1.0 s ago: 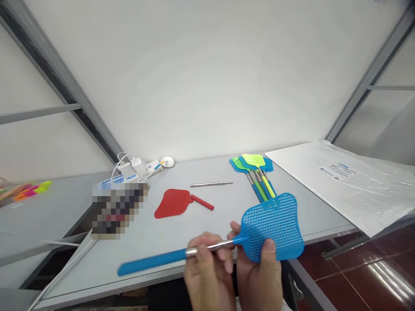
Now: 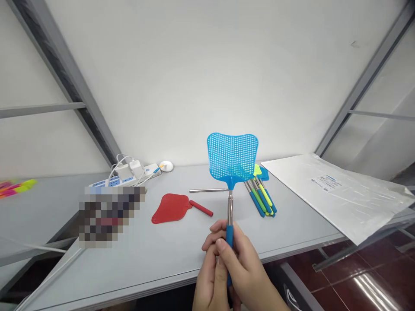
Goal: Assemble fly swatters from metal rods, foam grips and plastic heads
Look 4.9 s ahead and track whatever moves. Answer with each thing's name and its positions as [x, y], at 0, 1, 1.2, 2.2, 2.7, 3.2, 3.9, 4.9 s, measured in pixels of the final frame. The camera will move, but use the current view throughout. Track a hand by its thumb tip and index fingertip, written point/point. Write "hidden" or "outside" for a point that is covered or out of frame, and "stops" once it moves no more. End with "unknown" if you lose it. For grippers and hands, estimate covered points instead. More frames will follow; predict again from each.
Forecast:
blue fly swatter: [230, 206] [253, 183] stops
red foam grip: [201, 208] [201, 208] [201, 208] [195, 229] [156, 259] [162, 276] [145, 299] [170, 281]
telescopic metal rod: [209, 190] [209, 190] [209, 190] [217, 179] [206, 206] [189, 249] [177, 277] [189, 268]
left hand: [225, 249]/[230, 239] [206, 242]/[210, 236] [207, 242]/[211, 235] [194, 232]/[200, 220] [153, 268]/[161, 251] [162, 281]/[172, 266] [123, 274]/[147, 269] [151, 249]/[174, 254]
right hand: [221, 239]/[213, 228] [258, 189]/[258, 185] [255, 187]/[257, 184] [220, 183]/[221, 182] unknown

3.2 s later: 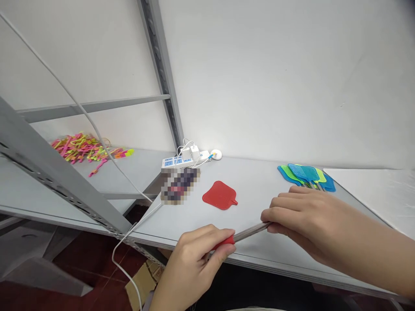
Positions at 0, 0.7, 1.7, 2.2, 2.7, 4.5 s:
red plastic swatter head: [220, 195] [220, 195] [220, 195] [216, 195] [238, 203] [335, 226]
red foam grip: [224, 242] [217, 254] [230, 249] [189, 212] [220, 218] [244, 263]
telescopic metal rod: [256, 229] [243, 249] [248, 246] [198, 189] [229, 200] [278, 245]
left hand: [228, 246]/[237, 237] [207, 227]/[222, 231] [222, 217]/[236, 229] [190, 211]/[192, 206] [222, 219]/[222, 213] [259, 260]/[258, 251]
right hand: [277, 220]/[273, 232] [269, 250]/[249, 259] [255, 246]/[257, 255] [211, 191]/[221, 162] [242, 209]/[240, 207] [333, 233]/[336, 264]

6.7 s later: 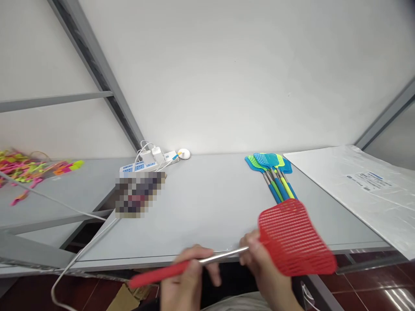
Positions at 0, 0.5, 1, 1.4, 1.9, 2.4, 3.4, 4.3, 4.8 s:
red plastic swatter head: [295, 238] [340, 217] [353, 197] [374, 200] outside outside [355, 223] hidden hidden
red foam grip: [163, 274] [142, 276] [64, 276] [55, 282] hidden hidden [112, 259] [163, 200] [178, 183]
telescopic metal rod: [224, 255] [247, 247] [238, 241] [234, 238] [238, 238] [264, 231] [229, 239] [208, 195] [202, 181]
left hand: [186, 257]/[196, 254] [173, 257]/[189, 261] [103, 256]/[120, 259] [96, 258]/[118, 262] unknown
right hand: [256, 233]/[259, 253] [273, 225]/[276, 251] [293, 213]/[296, 240] [306, 205]/[304, 232] [311, 206]/[311, 237] [327, 199]/[329, 227] [327, 209]/[307, 188] unknown

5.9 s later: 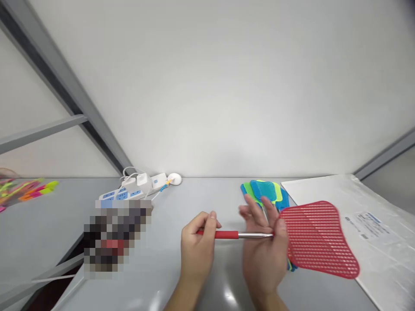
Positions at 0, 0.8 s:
red plastic swatter head: [318, 238] [283, 176]
red foam grip: [219, 234] [303, 236]
telescopic metal rod: [255, 235] [295, 212]
left hand: [210, 212]/[212, 231] [247, 268]/[253, 257]
right hand: [286, 219]/[267, 201] [291, 222]/[292, 220]

